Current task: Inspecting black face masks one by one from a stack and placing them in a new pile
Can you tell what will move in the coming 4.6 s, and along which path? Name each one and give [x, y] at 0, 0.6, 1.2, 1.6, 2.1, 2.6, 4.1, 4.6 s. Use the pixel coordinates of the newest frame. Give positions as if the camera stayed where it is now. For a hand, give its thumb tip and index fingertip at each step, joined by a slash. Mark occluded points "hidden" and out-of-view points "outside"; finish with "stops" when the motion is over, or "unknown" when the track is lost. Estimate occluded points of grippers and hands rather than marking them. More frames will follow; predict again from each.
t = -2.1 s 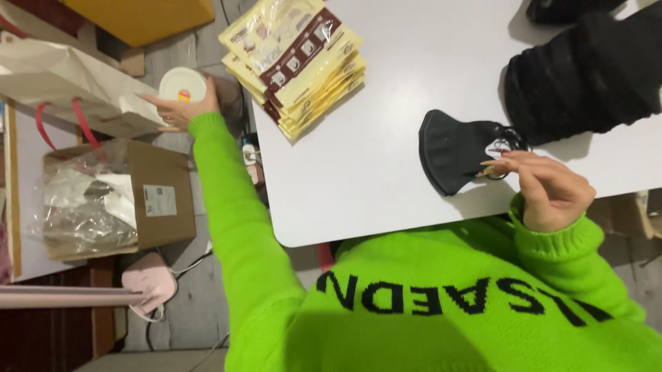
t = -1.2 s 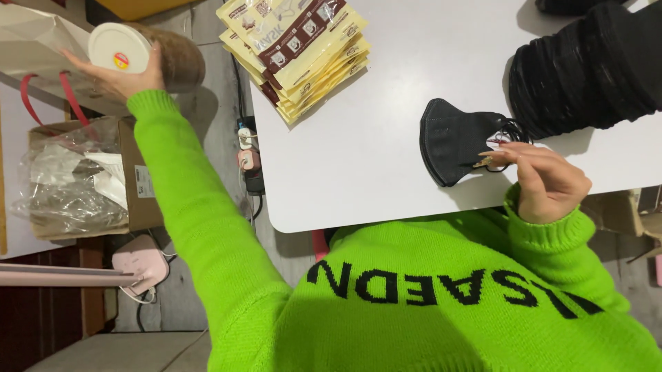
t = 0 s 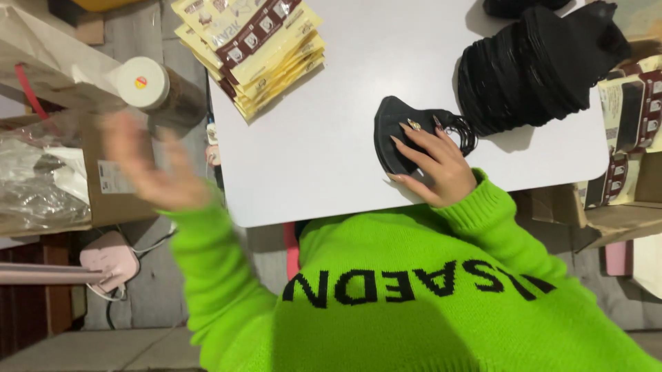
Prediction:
small bundle of black masks: [408, 136] [413, 138] [408, 142] [408, 145] [403, 147] stops
left hand: [162, 135]/[125, 119] [414, 156]/[379, 117] [408, 154]/[392, 120] [405, 162]/[389, 126] [403, 159]/[388, 127] [398, 162]/[392, 130] [385, 164]/[388, 139] [379, 168]/[387, 140]
right hand: [397, 175]/[397, 143] [390, 190]/[400, 137] [395, 184]/[414, 134] [405, 175]/[422, 132] [418, 164]/[421, 133] [411, 173]/[420, 137] [410, 174]/[419, 137] [405, 176]/[419, 137]

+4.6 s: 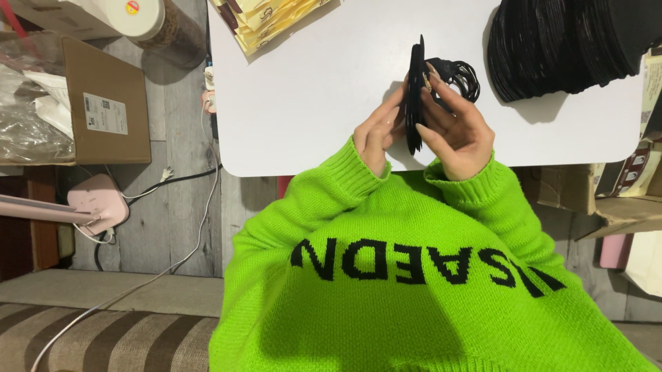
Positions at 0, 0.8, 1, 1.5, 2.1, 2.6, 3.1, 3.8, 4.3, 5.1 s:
black face mask: hidden outside outside outside [661, 3] [429, 88] [422, 84] [421, 89] [419, 96] [420, 96]
left hand: [388, 119]/[402, 89] [383, 97]/[382, 74] [384, 95]/[382, 71] [385, 95]/[384, 71] [381, 93]/[380, 73] [378, 93]/[377, 76] [380, 90]/[380, 74] [377, 91]/[382, 77] [389, 95]/[388, 72] [390, 96]/[397, 74]
right hand: [417, 130]/[439, 85] [612, 43]/[660, 4] [610, 37]/[635, 4] [618, 29]/[644, 1] outside/[661, 83] [424, 115]/[406, 112] [401, 136]/[395, 113] [396, 141]/[389, 116] [568, 77]/[613, 52] [627, 58]/[644, 52]

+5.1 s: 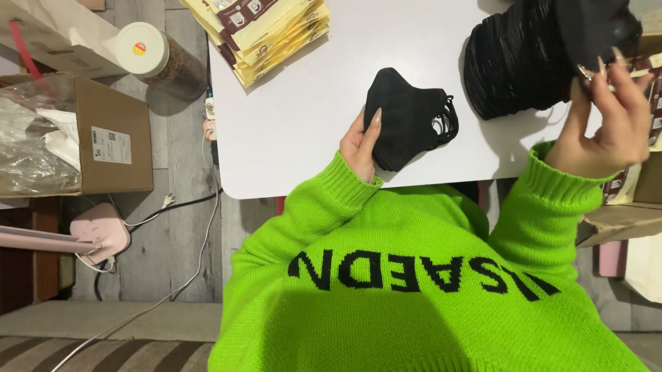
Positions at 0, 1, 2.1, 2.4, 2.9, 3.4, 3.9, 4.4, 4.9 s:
small bundle of black masks: [404, 119] [398, 118] [417, 145] [402, 134] [398, 129] stops
black face mask: [597, 29] [407, 112] [420, 143] [403, 132] [398, 128] [400, 128] [401, 127] hidden hidden
black face mask: hidden [587, 31] [587, 31] [587, 31] [583, 31] [592, 33] [639, 63] [404, 115] [398, 121]
left hand: [378, 117]/[384, 98] [364, 112]/[369, 97] [401, 158]/[407, 139] [375, 125]/[378, 109] [364, 125]/[367, 106] [365, 124]/[368, 105] [365, 123]/[369, 105] [361, 119]/[369, 99] [358, 117]/[367, 96]
right hand: [585, 77]/[597, 71] [399, 150]/[384, 151] [423, 145]/[437, 122] [577, 88]/[642, 49] [557, 86]/[575, 71] [560, 87]/[586, 68] [623, 115]/[638, 118] [399, 155]/[379, 148] [389, 170]/[370, 160]

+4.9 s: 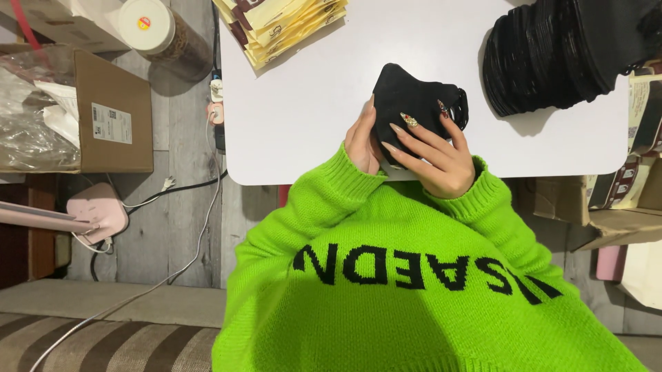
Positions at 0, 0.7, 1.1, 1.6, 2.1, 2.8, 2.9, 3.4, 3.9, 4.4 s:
small bundle of black masks: [412, 118] [411, 118] [411, 119] [412, 118] [413, 119] [407, 119] [397, 119] [414, 125] stops
black face mask: [415, 113] [412, 117] [412, 118] [413, 117] [414, 117] [408, 118] [391, 116] hidden hidden hidden
black face mask: [622, 29] [622, 29] [622, 29] [621, 33] [626, 34] [472, 111] [439, 116] [428, 118] [424, 123] [420, 123]
left hand: [372, 106]/[383, 85] [379, 114]/[382, 96] [382, 114]/[389, 95] [383, 113]/[392, 95] [384, 113]/[392, 95] [379, 115]/[381, 98] [380, 114]/[383, 96] [379, 108]/[389, 93] [380, 111]/[389, 93] [387, 115]/[393, 96]
right hand: [404, 162]/[384, 152] [478, 143]/[480, 129] [578, 90]/[623, 65] [592, 86]/[611, 74] [612, 85]/[636, 67] [453, 163]/[433, 160] [429, 162]/[402, 159] [424, 158]/[397, 162] [419, 161]/[391, 166] [539, 107]/[560, 86]

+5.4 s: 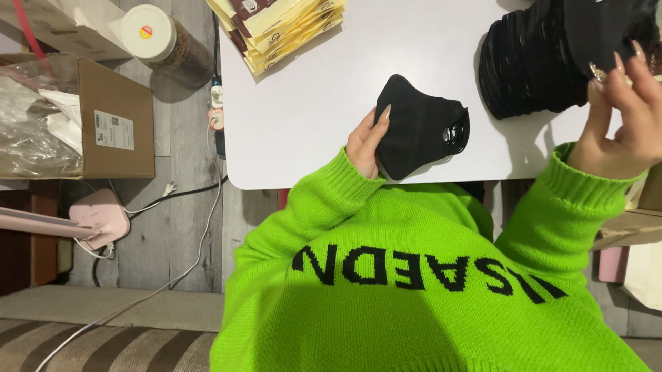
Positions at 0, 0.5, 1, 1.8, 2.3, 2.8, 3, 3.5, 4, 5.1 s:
small bundle of black masks: [417, 126] [416, 127] [415, 124] [394, 123] [410, 124] [413, 123] [410, 125] [425, 130] [410, 117] [417, 117]
black face mask: [418, 125] [417, 125] [416, 123] [387, 120] hidden hidden hidden hidden hidden hidden
black face mask: [606, 31] [617, 35] [646, 107] [428, 109] [413, 119] [414, 120] [411, 125] [426, 129] [411, 117] [419, 116]
black face mask: hidden hidden [608, 35] [608, 35] [608, 35] [608, 35] [608, 35] [608, 35] [608, 35] [562, 125]
left hand: [385, 119]/[389, 100] [385, 120]/[389, 101] [383, 117]/[387, 99] [382, 112]/[383, 91] [372, 112]/[381, 95] [371, 113]/[381, 95] [395, 130]/[391, 106] [409, 152]/[421, 125] [386, 114]/[384, 94] [373, 113]/[387, 91]
right hand: [599, 80]/[609, 72] [595, 86]/[629, 64] [626, 170]/[635, 164] [407, 146]/[402, 137] [397, 174]/[386, 150] [390, 182]/[385, 150] [418, 154]/[419, 138] [436, 138]/[457, 101] [578, 83]/[632, 50] [533, 152]/[523, 159]

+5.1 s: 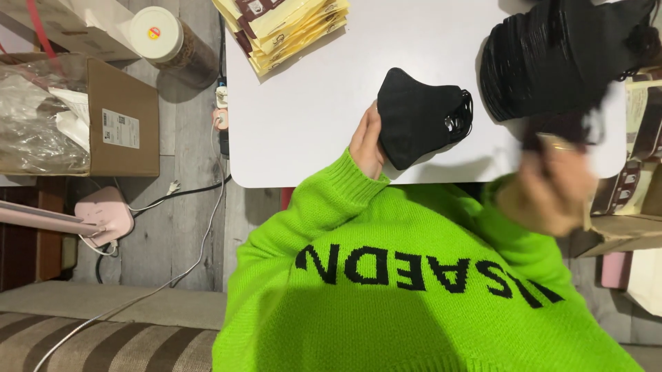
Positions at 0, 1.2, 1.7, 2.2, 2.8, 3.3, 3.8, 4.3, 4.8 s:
small bundle of black masks: [419, 117] [424, 117] [422, 118] [418, 117] [416, 118] [419, 121] [420, 120] [418, 120] [404, 119]
black face mask: [561, 124] [426, 112] [425, 115] [419, 115] [417, 116] [419, 120] [420, 119] [419, 119] [395, 114]
black face mask: [607, 39] [607, 39] [607, 39] [607, 39] [607, 39] [607, 39] [601, 45] [601, 84] [432, 111]
left hand: [375, 113]/[389, 91] [389, 119]/[391, 98] [394, 117]/[395, 97] [386, 108]/[383, 94] [382, 110]/[386, 95] [374, 116]/[380, 100] [375, 114]/[382, 100] [378, 115]/[384, 98] [383, 113]/[383, 96]
right hand: [533, 152]/[523, 158] [400, 169]/[393, 142] [401, 175]/[396, 147] [395, 169]/[396, 155] [390, 175]/[391, 157] [565, 87]/[597, 64] [581, 82]/[595, 79] [582, 118]/[572, 125] [416, 143]/[398, 144]

